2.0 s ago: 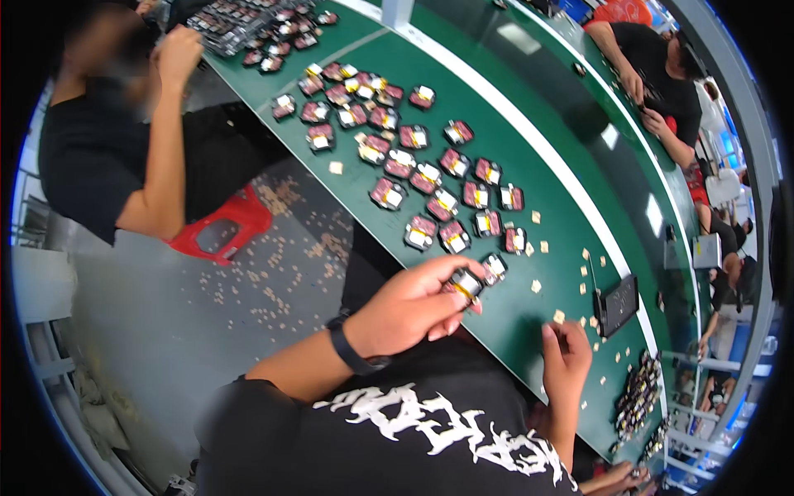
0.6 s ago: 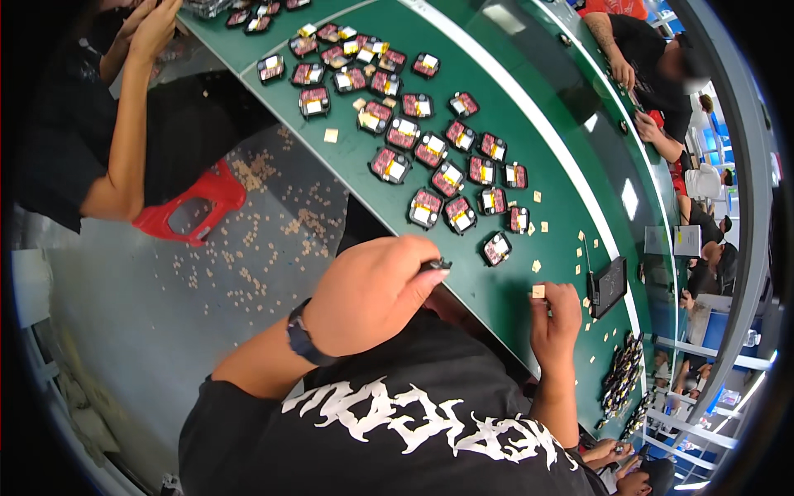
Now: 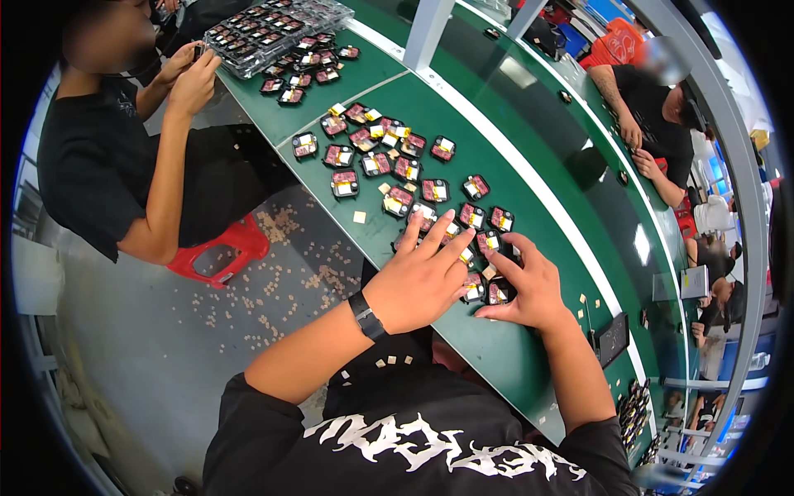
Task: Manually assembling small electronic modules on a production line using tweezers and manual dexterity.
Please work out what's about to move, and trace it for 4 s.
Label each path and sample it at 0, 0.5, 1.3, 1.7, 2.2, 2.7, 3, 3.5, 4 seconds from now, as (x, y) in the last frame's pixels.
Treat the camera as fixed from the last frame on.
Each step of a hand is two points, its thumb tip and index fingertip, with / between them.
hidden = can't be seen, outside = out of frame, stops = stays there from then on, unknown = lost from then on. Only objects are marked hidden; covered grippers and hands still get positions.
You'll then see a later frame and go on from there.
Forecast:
metal tweezers: hidden (463, 243) (547, 242) (581, 318) (600, 374) (608, 406) (607, 402) hidden hidden
black module with red circuit board: (473, 289) (450, 259) (438, 239) hidden hidden hidden hidden hidden hidden
bunch of black electronic modules: (437, 213) (423, 190) (415, 178) (428, 181) (477, 209) stops
black module with red circuit board: hidden hidden hidden hidden hidden hidden (617, 402) (595, 416) (592, 420)
small cream adhesive backing square: (489, 272) (457, 241) (533, 232) (591, 395) (605, 420) (608, 399) (607, 392) hidden hidden
left hand: (463, 292)/(453, 275) (447, 247)/(433, 230) (431, 220)/(423, 194) (400, 219)/(408, 193) (515, 293)/(525, 259) (561, 412)/(572, 407) (556, 425)/(566, 421) (572, 400)/(571, 395) (562, 402)/(566, 400)
right hand: (477, 313)/(491, 255) (457, 276)/(462, 223) (526, 255)/(546, 226) (587, 405)/(594, 397) (600, 428)/(609, 428) (610, 409)/(611, 411) (608, 404)/(613, 405) (592, 408)/(604, 408) (587, 414)/(600, 413)

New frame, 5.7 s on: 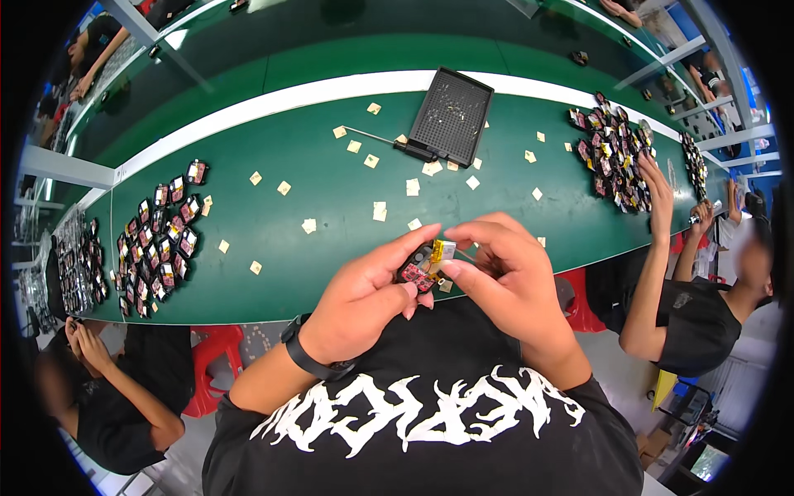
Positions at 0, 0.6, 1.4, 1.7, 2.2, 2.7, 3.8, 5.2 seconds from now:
metal tweezers: (466, 255) (470, 329) (480, 289) (475, 272) (435, 272) (453, 266) hidden (467, 316)
black module with red circuit board: (422, 267) (431, 274) (440, 259) (427, 264) (427, 257) (431, 264) (439, 270) (422, 303)
small cream adhesive backing square: hidden (431, 267) hidden hidden (456, 283) (467, 255) (488, 248) (480, 314)
left hand: (409, 287)/(433, 227) (413, 281)/(439, 230) (420, 271)/(445, 220) (409, 270)/(429, 230) (410, 271)/(427, 213) (420, 283)/(434, 231) (416, 294)/(441, 240) (405, 318)/(435, 273)
right hand: (450, 271)/(455, 245) (440, 305)/(455, 295) (449, 278)/(467, 275) (447, 279)/(468, 276) (446, 295)/(450, 265) (455, 280)/(454, 254) (438, 278)/(448, 273) (463, 328)/(464, 305)

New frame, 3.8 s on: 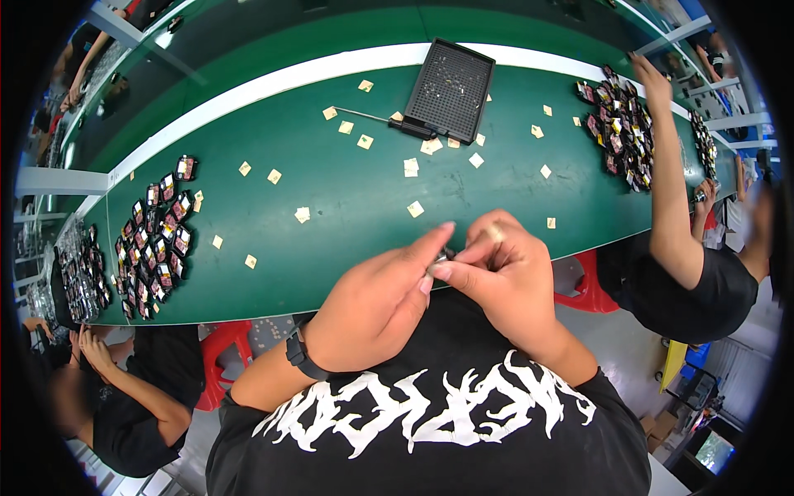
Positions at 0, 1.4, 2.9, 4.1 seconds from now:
metal tweezers: hidden (473, 308) (446, 331) (440, 337)
black module with red circuit board: (442, 258) (424, 295) (422, 307) (419, 313)
small cream adhesive backing square: (495, 233) (486, 306) hidden hidden
left hand: (418, 284)/(443, 226) (406, 312)/(438, 261) (405, 312)/(435, 276) (416, 328)/(437, 281)
right hand: (441, 266)/(452, 260) (468, 321)/(470, 297) (470, 333)/(464, 312) (471, 344)/(460, 322)

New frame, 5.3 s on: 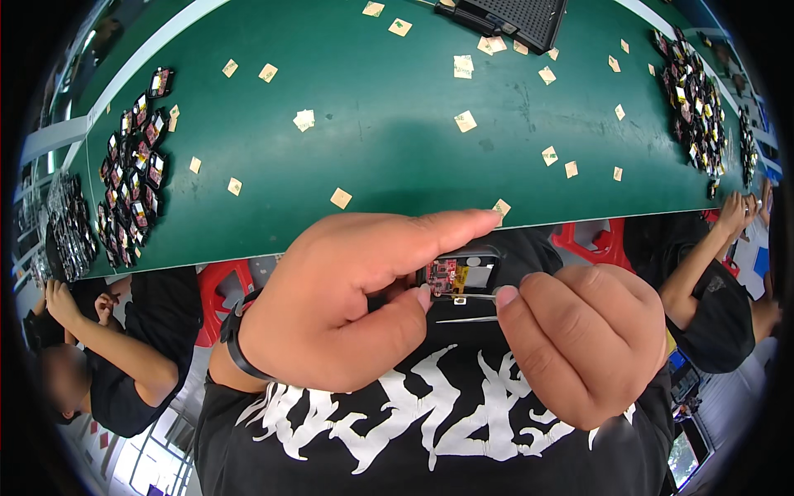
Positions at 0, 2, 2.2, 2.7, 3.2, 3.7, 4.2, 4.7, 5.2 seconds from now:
metal tweezers: (484, 308) (544, 308) (564, 273) hidden hidden hidden (705, 165) (623, 207) (613, 262)
black module with red circuit board: (460, 273) (551, 272) (585, 239) (677, 204) (705, 190) (720, 197) stops
black module with red circuit board: hidden hidden hidden hidden hidden hidden (711, 163) (616, 142) (578, 149)
left hand: (404, 293)/(468, 222) (522, 275)/(552, 230) (546, 238)/(562, 188) (554, 188)/(561, 158) (556, 192)/(542, 174) (550, 178)/(539, 166) (551, 179)/(541, 165) (599, 124)/(601, 105) (570, 161)/(587, 128)
right hand: (517, 321)/(516, 293) (531, 306)/(560, 270) (557, 275)/(583, 237) (651, 210)/(668, 202) (697, 189)/(703, 196) (701, 181)/(709, 178) (703, 175)/(709, 168) (631, 180)/(642, 152) (641, 183)/(626, 165)

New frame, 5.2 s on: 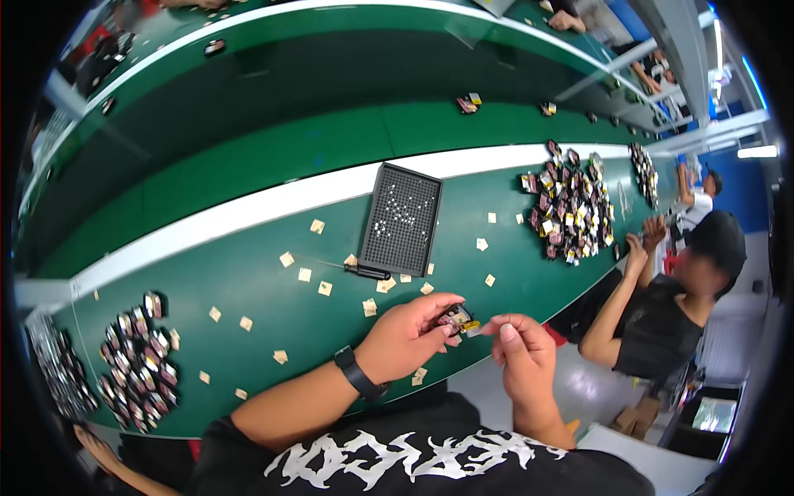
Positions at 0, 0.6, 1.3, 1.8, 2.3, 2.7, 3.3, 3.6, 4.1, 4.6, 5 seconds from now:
metal tweezers: (492, 386) (493, 422) (476, 402) (452, 391) (421, 377) (405, 364) (394, 360) (404, 344) (415, 347) hidden hidden
black module with red circuit board: (455, 320) (478, 378) (446, 402) (435, 403) (377, 368) (363, 347) (347, 346) (353, 348) (360, 351) (370, 355) (378, 356)
small cream adhesive backing square: hidden hidden hidden (441, 402) (381, 361) (380, 352) (379, 337) (381, 324) (393, 326) (395, 342) (405, 338)
left hand: (450, 333)/(461, 300) (469, 388)/(485, 364) (443, 410)/(457, 385) (435, 416)/(441, 380) (373, 380)/(376, 345) (351, 361)/(357, 329) (343, 355)/(350, 318) (350, 360)/(355, 322) (353, 361)/(360, 326) (365, 363)/(373, 332) (371, 374)/(384, 336)
right hand: (502, 331)/(491, 321) (491, 401)/(501, 394) (459, 416)/(468, 412) (456, 410)/(462, 393) (425, 391)/(428, 370) (385, 371)/(398, 359) (383, 370)/(392, 345) (380, 360)/(381, 345) (389, 360)/(386, 348) (390, 361)/(393, 351) (391, 364)/(394, 355)

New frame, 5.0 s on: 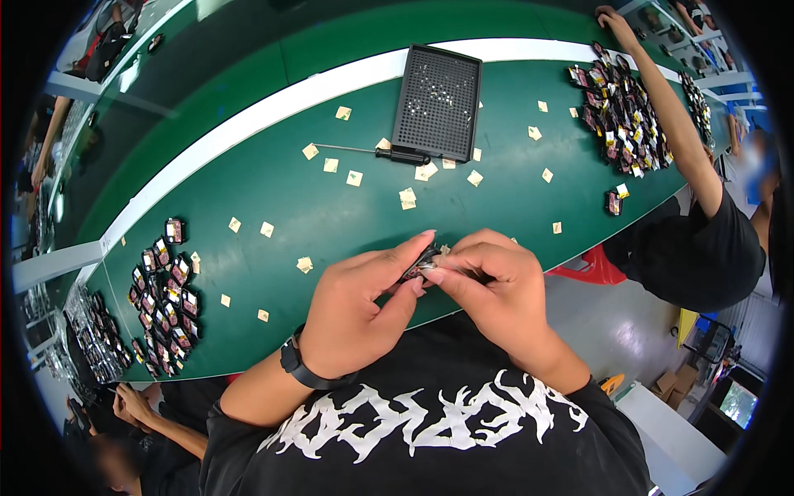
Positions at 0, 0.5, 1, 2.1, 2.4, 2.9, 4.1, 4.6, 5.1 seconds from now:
metal tweezers: hidden hidden hidden hidden hidden hidden hidden (487, 265) (486, 283)
black module with red circuit board: (422, 263) (419, 280) (430, 297) (240, 269) (200, 282) hidden hidden (209, 281) (209, 281)
black module with red circuit board: hidden hidden hidden hidden (634, 166) (591, 186) (234, 267) (246, 268) (246, 268)
black module with red circuit board: (613, 202) (613, 202) (613, 202) (613, 202) (613, 202) hidden (592, 213) (475, 268) (449, 254)
small cream adhesive backing square: (454, 239) (468, 234) (468, 270) hidden hidden hidden hidden hidden hidden
left hand: (412, 285)/(429, 236) (416, 294)/(430, 248) (428, 311)/(435, 296) (246, 275)/(244, 258) (199, 278)/(199, 276) (286, 263)/(277, 228) (232, 271)/(231, 239) (444, 271)/(445, 221) (445, 265)/(450, 223)
right hand: (437, 273)/(441, 262) (433, 277)/(436, 268) (437, 288)/(444, 290) (629, 199)/(638, 198) (614, 167)/(631, 153) (563, 212)/(588, 175) (581, 220)/(602, 207) (468, 285)/(488, 239) (472, 279)/(482, 279)

